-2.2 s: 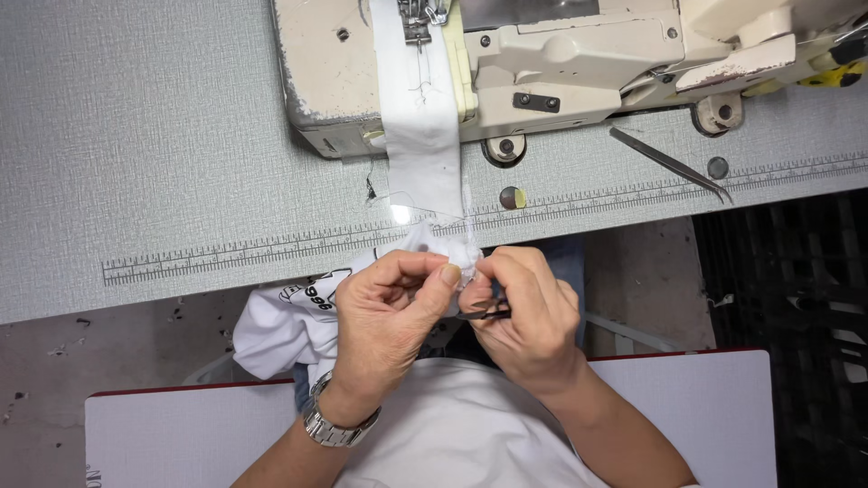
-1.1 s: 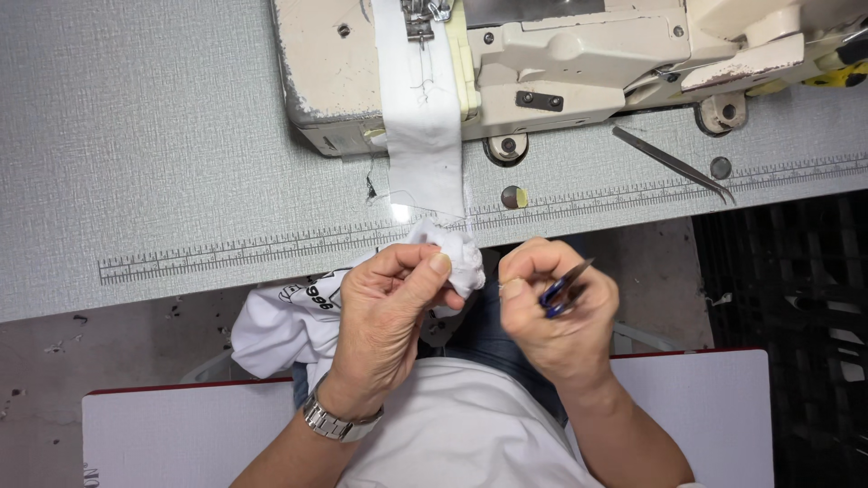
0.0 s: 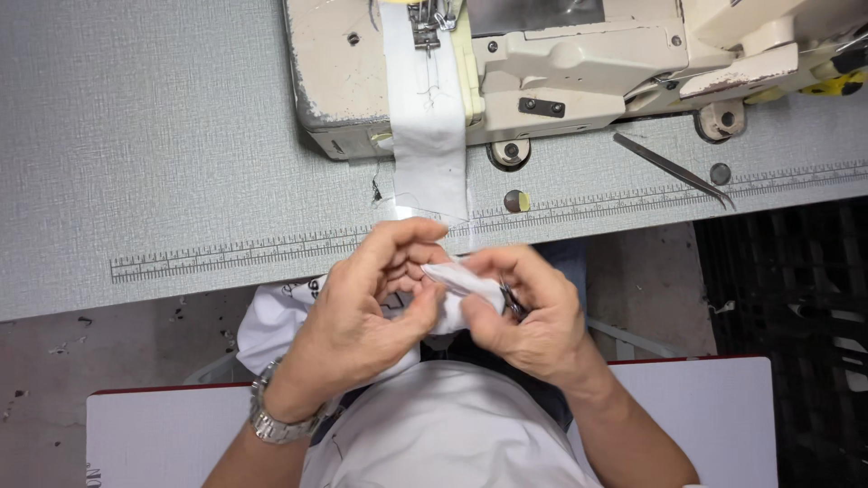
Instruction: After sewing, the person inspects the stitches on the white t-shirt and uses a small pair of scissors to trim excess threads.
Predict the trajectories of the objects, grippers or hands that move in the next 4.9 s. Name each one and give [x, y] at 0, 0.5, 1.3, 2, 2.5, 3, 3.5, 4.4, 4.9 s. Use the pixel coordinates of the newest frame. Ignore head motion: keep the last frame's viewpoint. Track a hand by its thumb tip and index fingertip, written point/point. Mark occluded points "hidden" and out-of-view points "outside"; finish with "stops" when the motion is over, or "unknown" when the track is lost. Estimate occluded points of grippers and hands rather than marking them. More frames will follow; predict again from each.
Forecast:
white t-shirt with black print: [305, 314] [313, 314] [301, 316] [333, 313] [332, 314] [338, 316] [336, 310] [324, 313] [325, 311]
small blue-handled thread scissors: [513, 302] [533, 279] [527, 275] [500, 314] [541, 299] [519, 308] [539, 309] [506, 293] [500, 288]
left hand: [442, 292]/[444, 232] [460, 313]/[477, 289] [402, 273]/[418, 252] [459, 283]/[466, 301] [449, 269]/[475, 268] [468, 287]/[474, 304] [451, 273]/[467, 272] [430, 260]/[444, 255] [434, 262]/[447, 260]
right hand: [465, 305]/[467, 269] [493, 294]/[484, 296] [469, 280]/[467, 263] [479, 274]/[479, 258] [496, 274]/[496, 284] [486, 276]/[493, 285] [495, 279]/[493, 279] [480, 294]/[474, 274] [473, 286]/[473, 271]

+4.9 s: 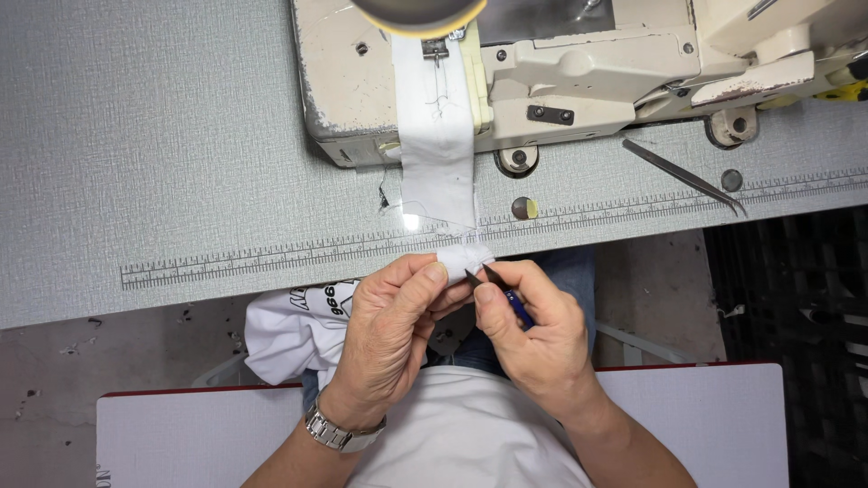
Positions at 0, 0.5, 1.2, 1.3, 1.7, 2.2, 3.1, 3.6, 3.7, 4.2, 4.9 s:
white t-shirt with black print: [332, 320] [337, 321] [339, 319] [337, 318] [335, 319] [336, 319] [336, 319] [335, 321] [335, 321] [308, 320] [328, 321]
small blue-handled thread scissors: [507, 297] [524, 317] [566, 288] [573, 282] [507, 311] [502, 302] [506, 301] [502, 302] [505, 302] [502, 276] [509, 248]
left hand: [441, 271]/[455, 268] [457, 289]/[468, 278] [459, 286]/[473, 277] [454, 278]/[473, 278] [444, 272]/[452, 283] [451, 274]/[454, 293] [454, 283]/[465, 297] [453, 286]/[465, 297] [453, 286]/[462, 301] [449, 309]/[455, 313] [467, 316]/[471, 336]
right hand: [481, 295]/[480, 279] [488, 281]/[487, 271] [513, 280]/[517, 288] [524, 277]/[529, 286] [473, 309]/[485, 302] [477, 298]/[486, 291] [482, 302]/[488, 303] [480, 303]/[485, 299] [482, 302]/[484, 302] [491, 303]/[484, 300] [476, 256]/[482, 240]

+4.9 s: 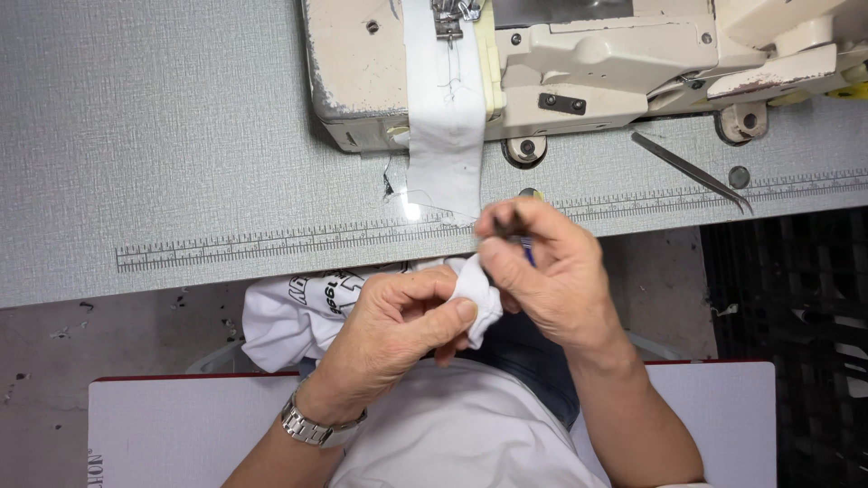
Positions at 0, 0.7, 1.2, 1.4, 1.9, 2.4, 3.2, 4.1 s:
white t-shirt with black print: [332, 309] [335, 309] [333, 309] [334, 310] [336, 310] [335, 309] [332, 309] [373, 343]
small blue-handled thread scissors: [518, 239] [556, 305] [575, 306] [536, 317] [556, 310] [533, 303] [522, 293] [547, 240]
left hand: [475, 307]/[478, 327] [477, 299]/[472, 330] [468, 284]/[470, 321] [469, 286]/[468, 323] [466, 285]/[483, 302] [465, 300]/[473, 305] [466, 298]/[472, 310] [451, 260]/[457, 271]
right hand: [485, 247]/[491, 230] [519, 293]/[520, 304] [527, 284]/[530, 297] [501, 297]/[495, 284] [518, 295]/[520, 302] [501, 313]/[499, 297] [504, 297]/[503, 302] [490, 249]/[482, 256]

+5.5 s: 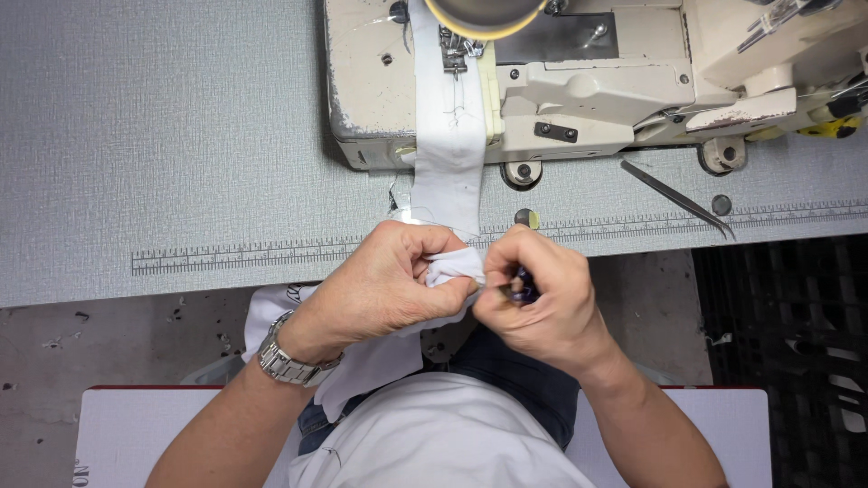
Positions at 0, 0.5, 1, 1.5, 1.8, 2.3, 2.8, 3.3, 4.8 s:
white t-shirt with black print: [376, 350] [381, 344] [382, 339] [385, 339] [385, 340] [386, 345] [387, 320] stops
small blue-handled thread scissors: [522, 285] [545, 256] [508, 279] [507, 281] [519, 274] [529, 265] [540, 235] [531, 223] [536, 274]
left hand: [470, 285]/[478, 275] [472, 281]/[484, 271] [466, 284]/[473, 272] [467, 288]/[473, 277] [469, 287]/[474, 277] [467, 283]/[473, 294] [445, 262]/[453, 256] [465, 246]/[470, 245] [468, 262]/[465, 270]
right hand: [486, 269]/[495, 282] [511, 253]/[510, 255] [486, 280]/[480, 272] [487, 272]/[479, 274] [501, 266]/[492, 277] [482, 290]/[474, 227] [493, 250]/[489, 257] [482, 249]/[481, 243] [490, 251]/[488, 255]

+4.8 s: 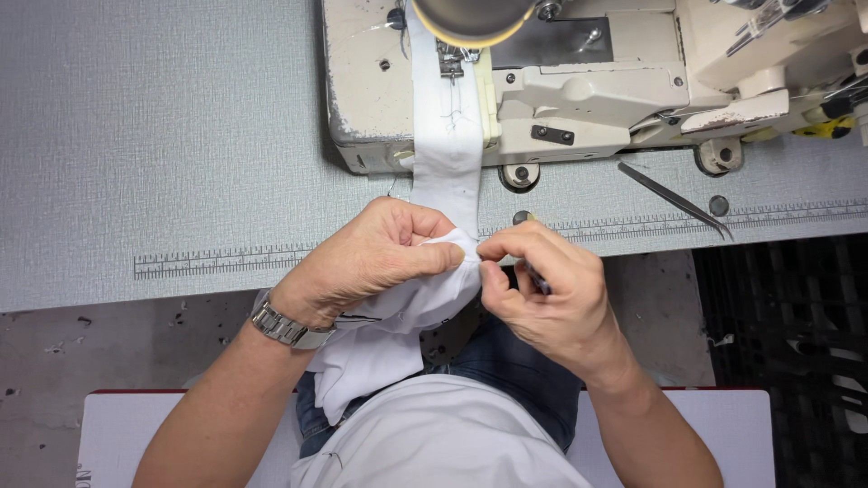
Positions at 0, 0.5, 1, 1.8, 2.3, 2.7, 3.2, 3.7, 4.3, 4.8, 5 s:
white t-shirt with black print: [391, 323] [390, 328] [390, 323] [389, 325] [388, 323] [384, 331] [376, 323] [376, 327] [382, 338] stops
small blue-handled thread scissors: [532, 277] [533, 259] [518, 240] [506, 272] [536, 261] [518, 253] [522, 255] [520, 259] [526, 248] [503, 294] [477, 301]
left hand: [464, 265]/[462, 273] [464, 269]/[464, 277] [456, 263]/[463, 265] [454, 269]/[461, 269] [452, 268]/[461, 273] [436, 286]/[438, 281] [441, 238]/[442, 251] [442, 266]/[447, 255] [448, 278]/[457, 277] [443, 268]/[449, 272] [451, 269]/[457, 278]
right hand: [486, 254]/[484, 258] [497, 262]/[496, 263] [520, 247]/[499, 233] [479, 267]/[486, 269] [507, 255]/[507, 238] [472, 268]/[471, 273] [481, 252]/[475, 259] [481, 263]/[473, 267] [489, 265]/[478, 262] [469, 270]/[464, 261] [461, 265]/[460, 272]

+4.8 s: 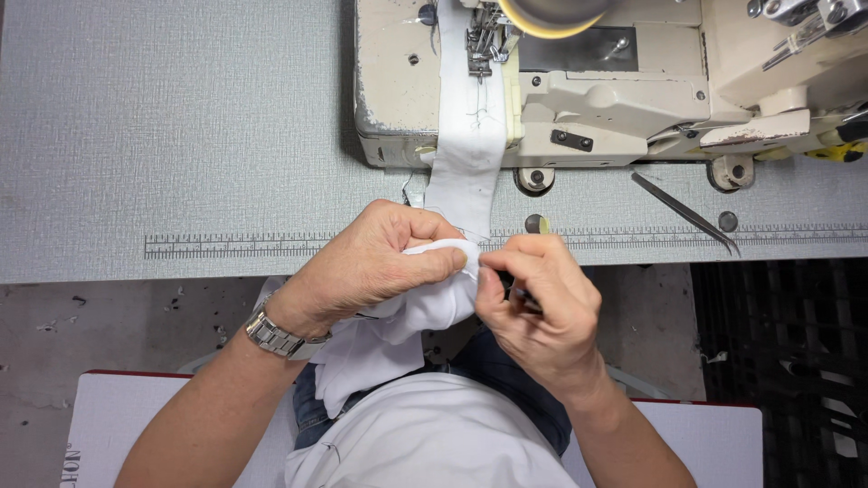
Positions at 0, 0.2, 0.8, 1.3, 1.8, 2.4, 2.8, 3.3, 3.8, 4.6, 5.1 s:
white t-shirt with black print: [393, 325] [393, 331] [394, 323] [301, 328] [310, 325] [317, 319] [324, 318] [326, 316] stops
small blue-handled thread scissors: [521, 293] [492, 299] [500, 290] [469, 376] [477, 380] [482, 337] [530, 328] [490, 328] [516, 327] [516, 323] [511, 331]
left hand: [462, 263]/[467, 268] [468, 265]/[473, 274] [403, 248]/[399, 249] [397, 265]/[419, 273] [413, 269]/[422, 288] [438, 287]/[434, 284] [447, 290]/[444, 285] [453, 304]/[450, 294] [449, 294]/[441, 283] [449, 297]/[442, 293] [455, 303]/[451, 294]
right hand: [487, 267]/[483, 257] [478, 261]/[478, 268] [469, 273]/[464, 280] [456, 317]/[443, 301] [473, 333]/[449, 308] [465, 293]/[460, 284] [504, 296]/[498, 301] [466, 295]/[468, 300] [478, 296]/[480, 294] [475, 299]/[475, 296] [488, 304]/[478, 302]

